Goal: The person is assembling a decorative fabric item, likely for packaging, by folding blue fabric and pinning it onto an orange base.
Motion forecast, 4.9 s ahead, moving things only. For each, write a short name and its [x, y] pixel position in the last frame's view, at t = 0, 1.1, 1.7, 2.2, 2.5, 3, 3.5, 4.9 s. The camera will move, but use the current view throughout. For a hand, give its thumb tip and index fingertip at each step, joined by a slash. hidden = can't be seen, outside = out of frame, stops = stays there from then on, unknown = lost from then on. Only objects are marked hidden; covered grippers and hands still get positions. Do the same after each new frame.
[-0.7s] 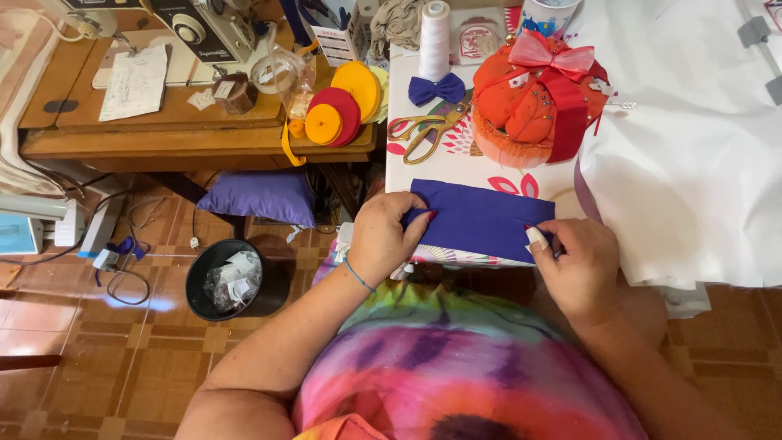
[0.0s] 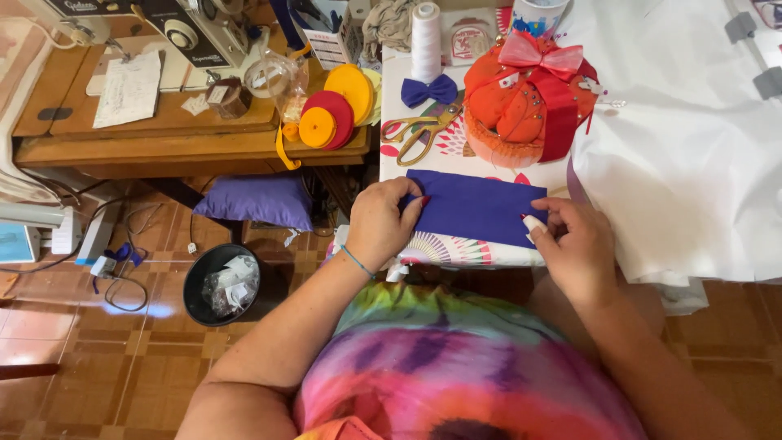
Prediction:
left hand: [422, 200]/[419, 195] [416, 211]/[419, 190] [424, 193]/[428, 189] [446, 179]/[453, 172] [430, 186]/[438, 170] [424, 189]/[438, 177] [428, 187]/[437, 178] [421, 208]/[434, 207]
right hand: [534, 227]/[535, 207] [535, 234]/[533, 219] [556, 215]/[543, 194] [516, 190]/[511, 176] [515, 199]/[517, 180] [518, 205]/[507, 194] [520, 201]/[510, 186] [537, 227]/[511, 218]

